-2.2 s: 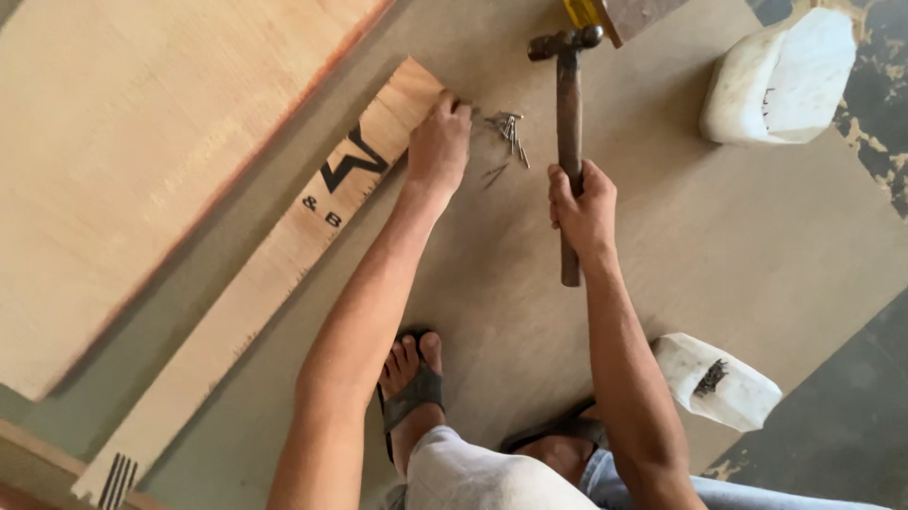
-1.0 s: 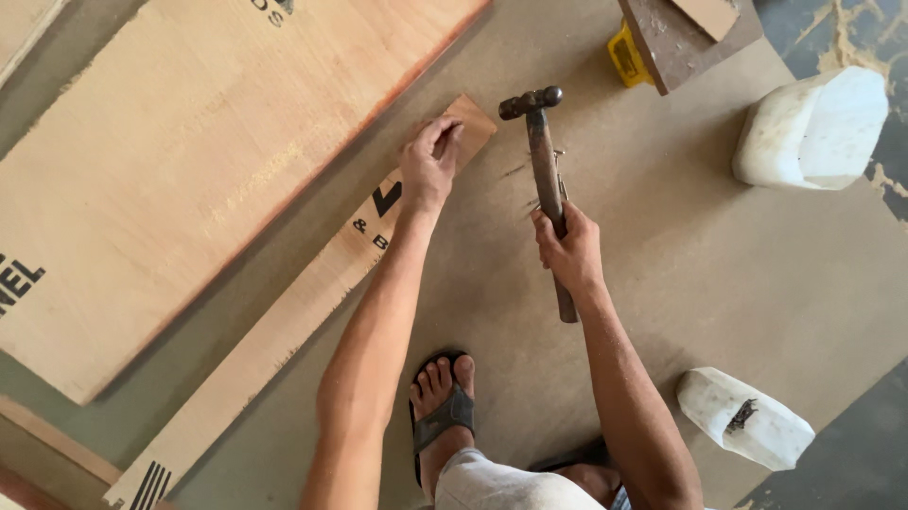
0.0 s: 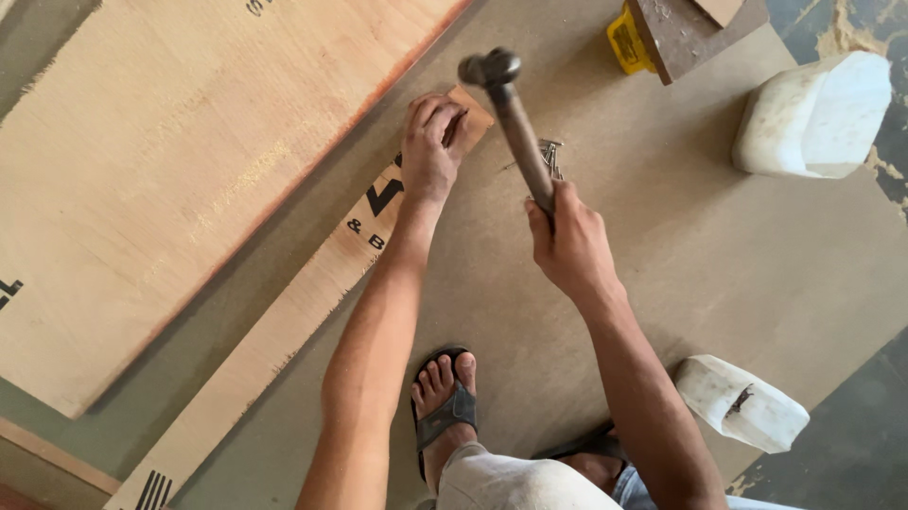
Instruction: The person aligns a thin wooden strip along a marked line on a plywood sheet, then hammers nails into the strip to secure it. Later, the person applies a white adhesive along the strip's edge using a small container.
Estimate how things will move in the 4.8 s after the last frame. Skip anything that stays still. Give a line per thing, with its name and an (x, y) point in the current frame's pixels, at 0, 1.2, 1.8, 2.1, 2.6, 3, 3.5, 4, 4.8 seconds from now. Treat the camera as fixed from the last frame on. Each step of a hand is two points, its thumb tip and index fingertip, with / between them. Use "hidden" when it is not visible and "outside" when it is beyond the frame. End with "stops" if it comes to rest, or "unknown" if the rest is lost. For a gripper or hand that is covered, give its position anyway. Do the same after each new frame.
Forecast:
ball-peen hammer: (528, 156) (515, 180) (533, 187) (601, 198) (634, 209) (619, 209) (513, 223) (463, 243) (442, 250)
thin plywood strip with star print: (298, 310) (298, 310) (301, 337) (348, 287) (376, 264) (376, 264) (339, 252) stops
small steel nail: (465, 109) hidden (537, 56) stops
small steel nail: hidden hidden hidden hidden hidden (497, 173) (418, 199) (343, 224) (351, 232)
left hand: (467, 117)/(460, 112) (451, 184)/(455, 157) (450, 191)/(453, 165) (507, 148)/(512, 128) (570, 158)/(570, 154) (479, 193)/(484, 173) (323, 236)/(315, 220) (348, 224)/(343, 219) (354, 232)/(347, 228)
right hand: (532, 208)/(548, 202) (512, 222)/(533, 217) (533, 228)/(548, 227) (583, 238)/(590, 245) (612, 242)/(609, 247) (597, 242)/(592, 250) (508, 262)/(507, 266) (463, 278)/(470, 281) (449, 282)/(462, 280)

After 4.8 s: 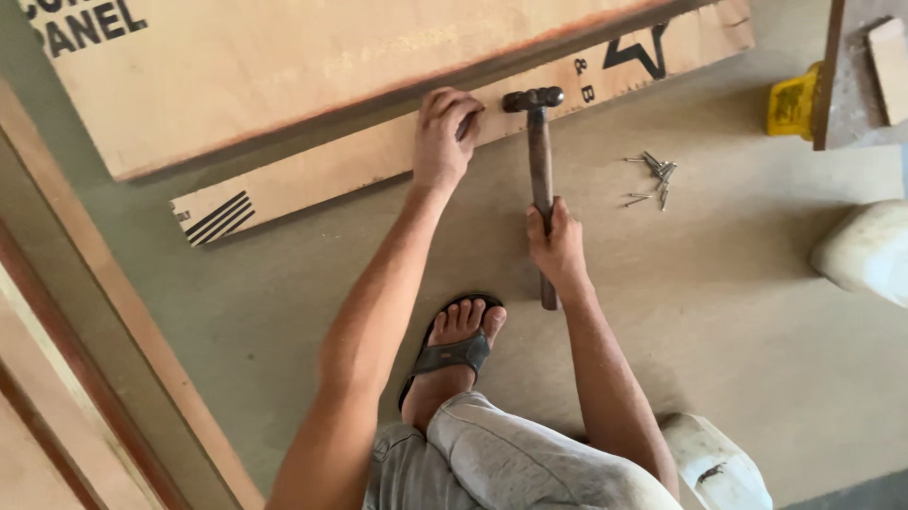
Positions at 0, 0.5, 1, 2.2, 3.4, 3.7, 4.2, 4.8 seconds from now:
ball-peen hammer: (541, 177) (544, 172) (539, 165) (537, 190) (772, 248) (768, 245) (743, 238) (524, 216)
small steel nail: (480, 111) (478, 106) (485, 107) (496, 148) stops
small steel nail: hidden hidden hidden hidden (674, 184) (683, 156) (696, 145) (373, 200)
left hand: (477, 115)/(475, 107) (479, 114)/(474, 111) (478, 113)/(473, 109) (453, 181)/(454, 160) (671, 188)/(669, 177) (681, 161)/(674, 159) (683, 153)/(688, 148) (378, 212)/(374, 201)
right hand: (531, 209)/(541, 214) (542, 211)/(551, 209) (545, 213)/(562, 206) (527, 225)/(543, 226) (737, 265)/(724, 272) (732, 263)/(718, 271) (708, 258)/(698, 266) (514, 246)/(515, 256)

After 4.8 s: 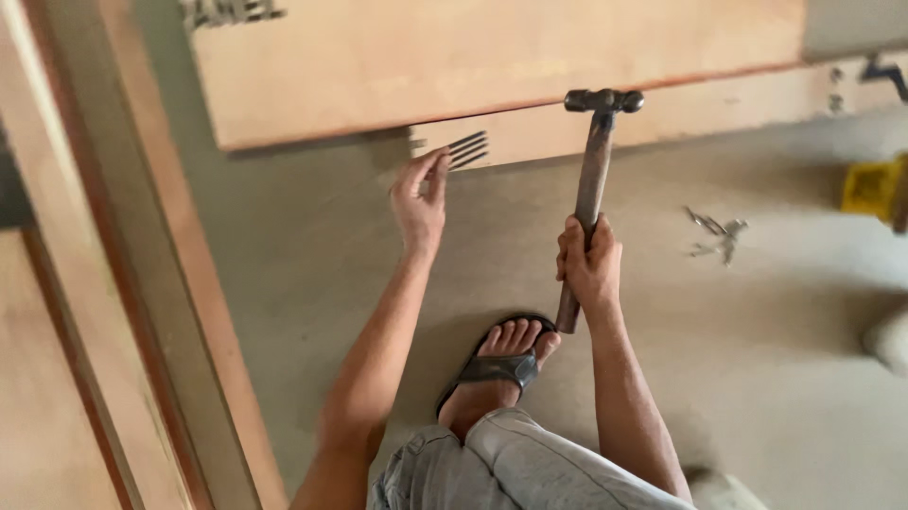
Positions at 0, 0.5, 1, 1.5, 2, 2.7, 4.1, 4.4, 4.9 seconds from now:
ball-peen hammer: (590, 191) (513, 189) (500, 190) (462, 184) (460, 174) (479, 175) (786, 261) (783, 257) (720, 223)
small steel nail: (447, 149) (398, 142) (401, 144) (398, 141) (408, 135) (408, 135) (408, 135) (408, 135) hidden
small steel nail: hidden hidden hidden hidden hidden hidden hidden (725, 213) (638, 134)
left hand: (448, 161)/(447, 150) (404, 147)/(400, 142) (408, 149)/(403, 144) (407, 151)/(403, 146) (436, 162)/(361, 142) (414, 147)/(349, 138) (712, 224)/(722, 212) (715, 223)/(719, 218) (639, 141)/(644, 128)
right hand: (574, 218)/(572, 228) (505, 221)/(515, 233) (497, 221)/(509, 226) (476, 218)/(490, 208) (471, 218)/(489, 211) (481, 213)/(495, 207) (749, 272)/(737, 280) (745, 269)/(735, 274) (699, 248)/(684, 248)

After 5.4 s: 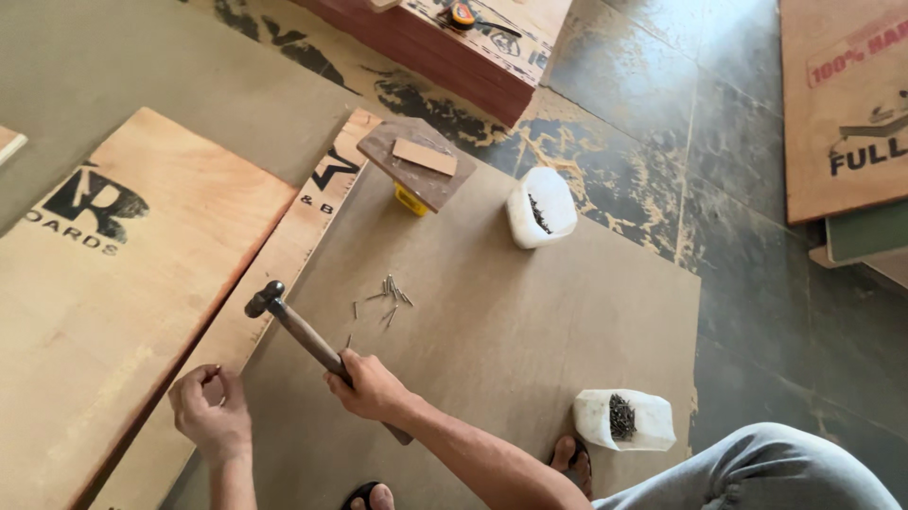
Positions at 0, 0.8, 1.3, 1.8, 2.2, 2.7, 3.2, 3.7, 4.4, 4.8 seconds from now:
ball-peen hammer: (319, 348) (333, 341) (327, 345) (286, 360) (336, 327) (306, 339) (378, 281) (420, 257) (453, 245) (434, 260)
small steel nail: (217, 368) (227, 331) (222, 337) (224, 335) (232, 316) stops
small steel nail: hidden hidden hidden hidden hidden hidden (366, 328) (386, 303) (401, 269) (365, 285)
left hand: (222, 372)/(214, 378) (216, 344)/(210, 343) (211, 349)/(204, 349) (217, 348)/(210, 349) (233, 383)/(215, 374) (248, 391)/(224, 370) (350, 341)/(351, 334) (383, 308)/(382, 307) (407, 282)/(405, 279) (366, 294)/(366, 287)
right hand: (329, 379)/(343, 378) (339, 365)/(356, 361) (332, 370)/(348, 365) (309, 381)/(325, 368) (328, 381)/(336, 370) (336, 383)/(347, 372) (389, 311)/(398, 310) (423, 287)/(430, 290) (447, 269)/(451, 277) (433, 290)/(437, 295)

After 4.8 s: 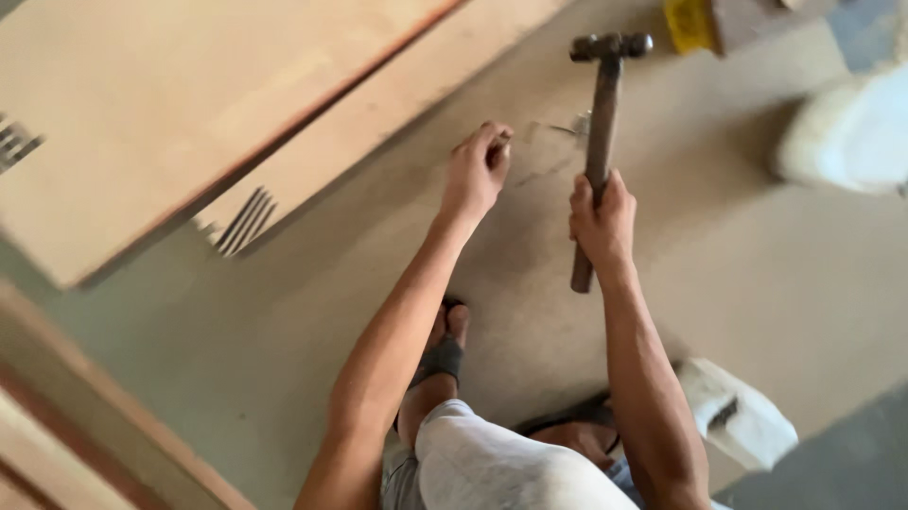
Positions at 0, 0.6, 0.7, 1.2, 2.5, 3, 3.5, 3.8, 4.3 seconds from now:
ball-peen hammer: (600, 142) (397, 165) (389, 165) (365, 175) (367, 191) (363, 190) (360, 193) (336, 204) (335, 198)
thin plywood strip with star print: (433, 68) (433, 68) (433, 68) (411, 63) (382, 83) stops
small steel nail: (506, 136) (298, 199) (273, 208) (274, 231) (261, 181) (265, 179) (271, 183) stops
left hand: (503, 148)/(506, 139) (295, 201)/(293, 195) (273, 214)/(272, 208) (282, 237)/(266, 227) (264, 182)/(259, 180) (270, 183)/(261, 181) (275, 186)/(268, 186) stops
right hand: (579, 178)/(581, 185) (401, 203)/(417, 211) (394, 206)/(408, 212) (373, 213)/(388, 218) (379, 218)/(392, 215) (376, 220)/(388, 217) (372, 222)/(384, 217) (356, 240)/(370, 233) (348, 244)/(363, 232)

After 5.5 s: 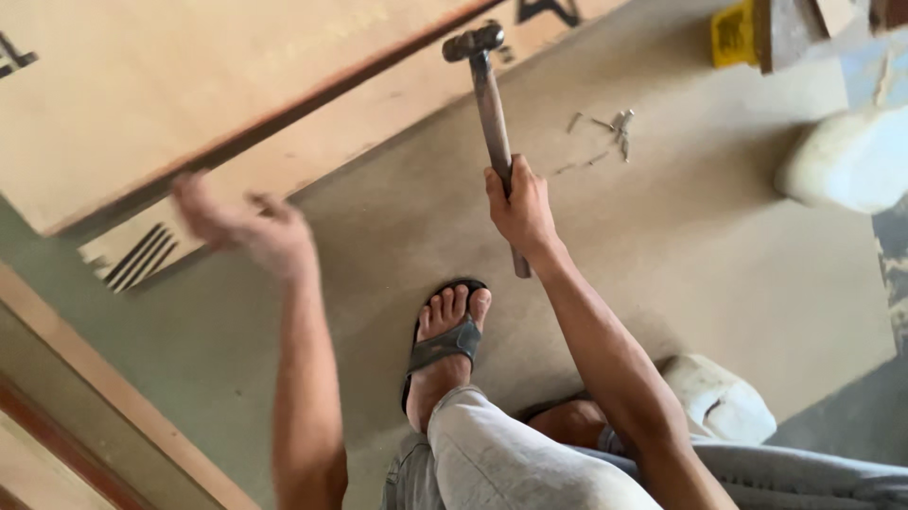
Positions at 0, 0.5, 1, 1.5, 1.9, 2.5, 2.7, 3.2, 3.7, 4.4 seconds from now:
ball-peen hammer: (495, 132) (675, 125) (721, 115) (745, 117) (753, 120) (749, 111) (750, 118) (732, 120) (725, 102) (638, 26)
thin plywood strip with star print: (365, 116) (365, 116) (346, 128) (326, 135) stops
small steel nail: hidden hidden hidden hidden hidden hidden hidden (694, 114) (693, 96) outside
left hand: (261, 192)/(210, 173) (508, 85)/(501, 34) (445, 140)/(465, 104) (667, 121)/(680, 99) (696, 108)/(699, 104) (682, 117)/(679, 114) (684, 133)/(680, 130) (683, 132)/(692, 122) (680, 114)/(695, 96) outside
right hand: (491, 168)/(503, 175) (651, 152)/(649, 162) (701, 130)/(693, 139) (735, 124)/(712, 146) (741, 124)/(721, 145) (740, 120)/(718, 142) (740, 119)/(718, 143) (722, 125)/(702, 148) (712, 109)/(692, 129) (625, 53)/(618, 74)

